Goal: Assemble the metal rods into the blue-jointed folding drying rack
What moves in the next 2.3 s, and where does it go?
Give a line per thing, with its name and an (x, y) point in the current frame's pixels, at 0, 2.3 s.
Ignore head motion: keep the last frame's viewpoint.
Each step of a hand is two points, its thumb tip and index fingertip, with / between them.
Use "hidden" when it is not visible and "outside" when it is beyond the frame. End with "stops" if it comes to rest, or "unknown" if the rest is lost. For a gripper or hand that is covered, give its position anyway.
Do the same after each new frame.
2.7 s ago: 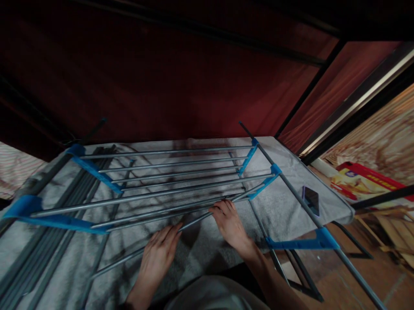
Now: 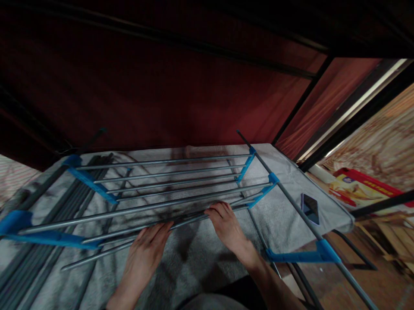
grey metal rod: (184, 222) (168, 235)
blue-jointed metal drying rack: (188, 196) (180, 201)
left hand: (168, 235)/(174, 223) (6, 241)/(48, 244)
right hand: (212, 217)/(203, 214) (92, 248)/(79, 237)

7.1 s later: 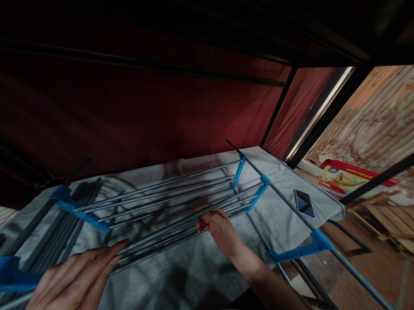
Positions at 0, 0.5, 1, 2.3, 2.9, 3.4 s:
blue-jointed metal drying rack: (188, 211) (187, 212) (188, 213) (179, 219) stops
right hand: (204, 217)/(198, 213) (205, 218)/(200, 214) (204, 216)/(197, 220) (188, 224)/(178, 218) stops

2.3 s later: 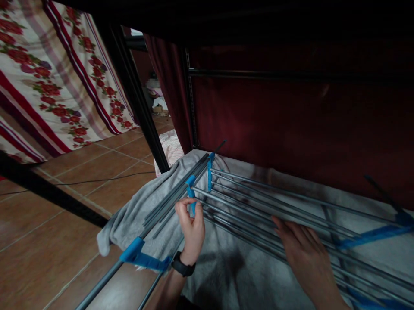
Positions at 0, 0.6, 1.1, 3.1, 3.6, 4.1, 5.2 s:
left hand: (196, 202)/(193, 202) (192, 191)/(193, 187) (194, 191)/(193, 186) (193, 204)/(200, 208) unknown
right hand: (282, 234)/(273, 220) (281, 234)/(274, 220) (283, 234)/(275, 220) (361, 298)/(361, 294) (352, 294)/(358, 299) outside (260, 185)/(255, 182)

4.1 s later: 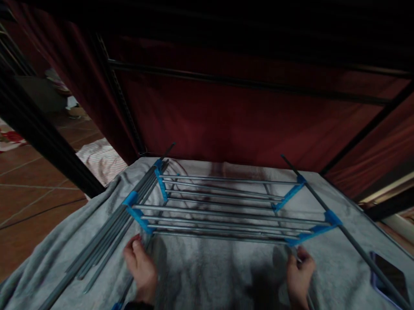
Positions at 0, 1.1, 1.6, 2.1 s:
left hand: (138, 240)/(142, 234) (163, 151)/(160, 155) (168, 160)/(168, 165) (170, 160)/(168, 166)
right hand: (290, 255)/(293, 252) (213, 182)/(209, 181) (215, 180)/(210, 178) (215, 181)/(209, 177)

